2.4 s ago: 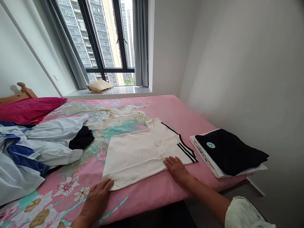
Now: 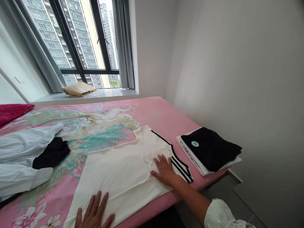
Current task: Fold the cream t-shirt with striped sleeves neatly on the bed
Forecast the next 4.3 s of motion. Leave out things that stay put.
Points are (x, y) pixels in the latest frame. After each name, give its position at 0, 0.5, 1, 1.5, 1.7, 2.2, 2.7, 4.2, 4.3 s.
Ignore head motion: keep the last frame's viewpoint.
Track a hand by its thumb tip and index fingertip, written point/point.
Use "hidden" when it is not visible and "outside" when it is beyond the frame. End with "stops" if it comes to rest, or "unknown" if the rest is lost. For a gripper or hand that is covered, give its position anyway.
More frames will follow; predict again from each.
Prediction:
cream t-shirt with black stripes: (129, 176) (129, 176) (129, 176) (129, 176) (131, 172) (132, 171) (130, 180) (131, 185) (131, 185)
right hand: (151, 170)/(155, 157) (149, 161)/(155, 149) (144, 163)/(149, 152) (146, 131)/(144, 126) (144, 132)/(141, 129) (153, 127)/(152, 126) (164, 138)/(160, 139) (169, 183)/(162, 180) (167, 176)/(162, 174)

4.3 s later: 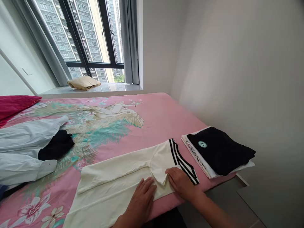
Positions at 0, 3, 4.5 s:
left hand: (150, 196)/(158, 188) (79, 187)/(77, 186) (138, 178)/(151, 171)
right hand: (171, 176)/(165, 174) (161, 158)/(161, 156) (179, 169)/(181, 176)

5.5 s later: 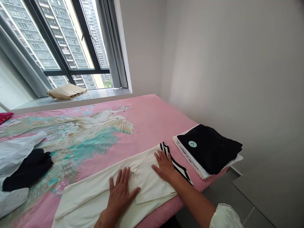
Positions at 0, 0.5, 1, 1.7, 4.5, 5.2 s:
cream t-shirt with black stripes: (127, 185) (127, 185) (126, 205) (126, 204) (155, 180) (158, 176)
left hand: (137, 186)/(130, 168) (68, 213)/(77, 198) (64, 200)/(63, 205) outside (168, 165)/(163, 157) (148, 210)/(148, 190)
right hand: (153, 164)/(155, 153) (154, 168)/(156, 156) (128, 187)/(127, 178) outside/(73, 217) (172, 155)/(170, 150) (130, 188)/(123, 180)

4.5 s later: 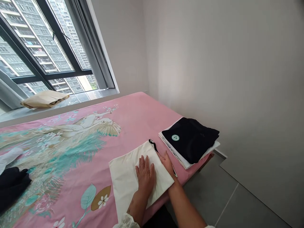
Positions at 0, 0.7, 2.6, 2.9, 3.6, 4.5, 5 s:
cream t-shirt with black stripes: (140, 181) (142, 177) (153, 203) (119, 191) (119, 204) (121, 206) (120, 207)
left hand: (151, 165)/(147, 157) (133, 213)/(132, 192) outside outside/(104, 225) outside (90, 193)/(86, 201) (85, 197)/(84, 206)
right hand: (153, 154)/(152, 149) (111, 195)/(104, 188) unknown

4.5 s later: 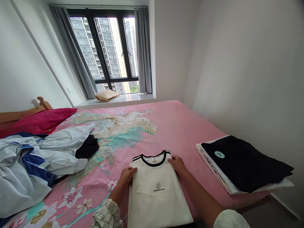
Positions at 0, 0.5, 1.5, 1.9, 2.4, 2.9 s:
cream t-shirt with black stripes: (158, 190) (157, 191) (156, 192) (157, 193) (144, 181) (134, 194)
left hand: (140, 167)/(136, 172) (136, 168)/(134, 174) (136, 169)/(132, 176) (138, 170)/(135, 172) (123, 183)/(121, 180) unknown
right hand: (168, 159)/(169, 159) (170, 159)/(172, 163) (169, 172)/(171, 163) (171, 170)/(174, 167) (153, 151)/(152, 148) (123, 186)/(120, 184)

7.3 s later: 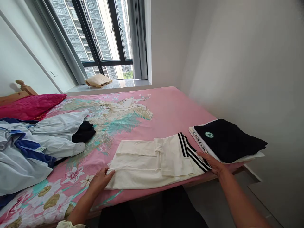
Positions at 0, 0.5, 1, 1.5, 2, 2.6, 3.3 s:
cream t-shirt with black stripes: (158, 163) (157, 163) (155, 164) (149, 168) stops
right hand: (197, 152)/(192, 154) (192, 150)/(190, 145) (137, 142)/(135, 141) (119, 149)/(120, 149) (113, 158)/(110, 154) (128, 186)/(122, 180) (135, 173)/(136, 175)

